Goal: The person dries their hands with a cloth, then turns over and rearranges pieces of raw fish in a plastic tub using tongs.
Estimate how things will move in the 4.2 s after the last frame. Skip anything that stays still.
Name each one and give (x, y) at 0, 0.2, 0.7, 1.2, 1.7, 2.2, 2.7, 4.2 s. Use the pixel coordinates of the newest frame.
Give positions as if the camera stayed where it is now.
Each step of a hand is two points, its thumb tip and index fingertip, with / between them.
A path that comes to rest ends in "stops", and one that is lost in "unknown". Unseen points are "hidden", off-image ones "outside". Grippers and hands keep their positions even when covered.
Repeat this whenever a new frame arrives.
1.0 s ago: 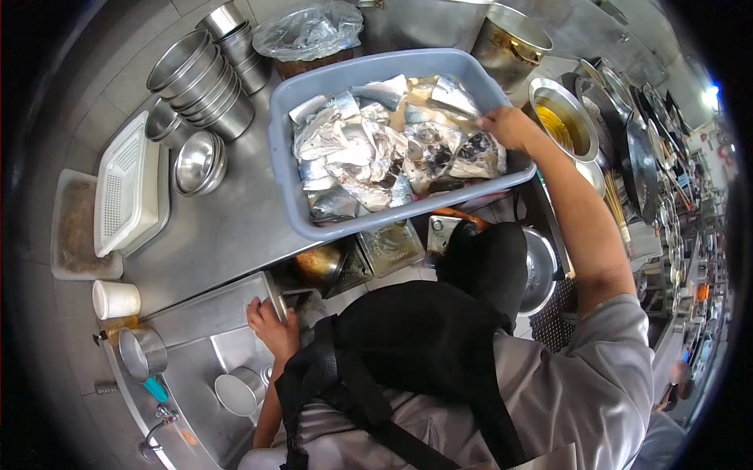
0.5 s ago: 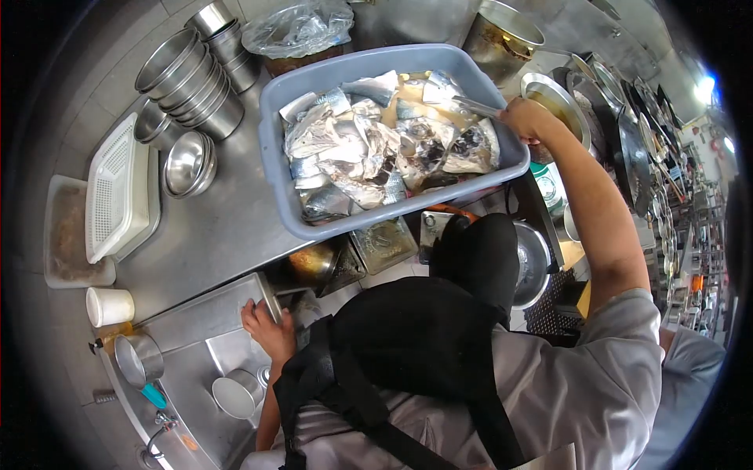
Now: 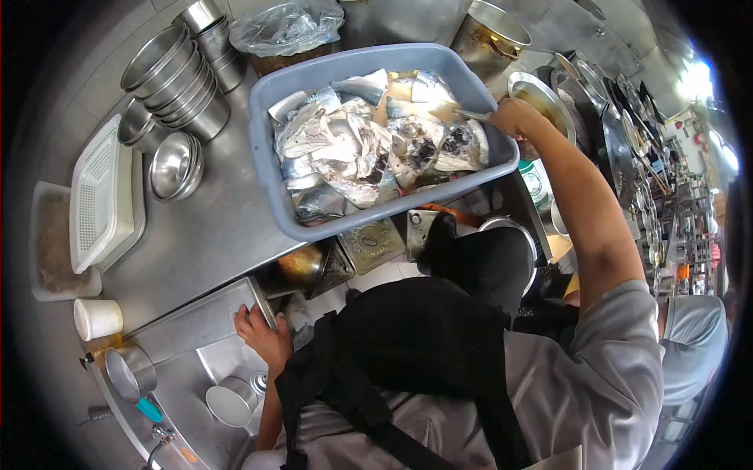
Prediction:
metal tongs: (471, 115) (471, 117) (457, 102) (423, 92) (438, 92) (426, 86) (469, 67) (411, 76)
silver-skinned raw fish piece: (432, 90) (432, 90) (432, 90) (425, 100) (443, 110) (436, 111) (435, 101) (427, 88)
right hand: (497, 122)/(508, 127) (487, 123)/(508, 139) (476, 113)/(488, 107) (436, 87)/(442, 88) (458, 86)/(459, 79) (444, 86)/(448, 86) (497, 68)/(510, 61) (409, 63)/(404, 59)

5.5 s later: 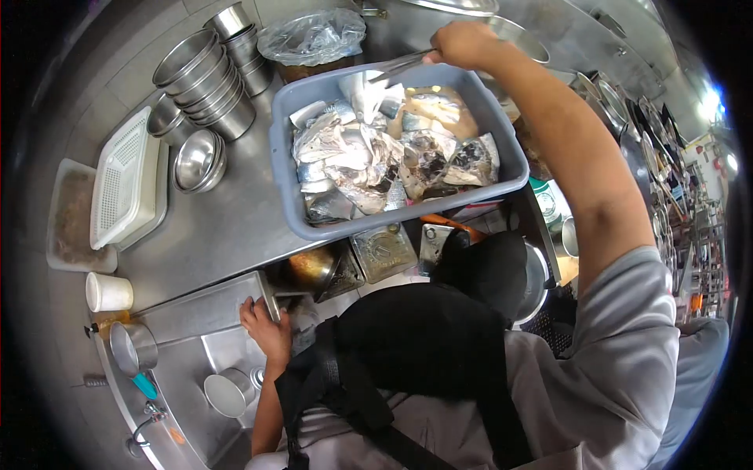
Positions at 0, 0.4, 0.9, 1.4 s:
metal tongs: (400, 65) (489, 122) (461, 117) (470, 57)
pale raw fish piece: (433, 108) (433, 108) (433, 108) (433, 61)
right hand: (425, 55)/(447, 49) (513, 131)/(517, 130) (480, 127)/(488, 128) (508, 72)/(519, 73)

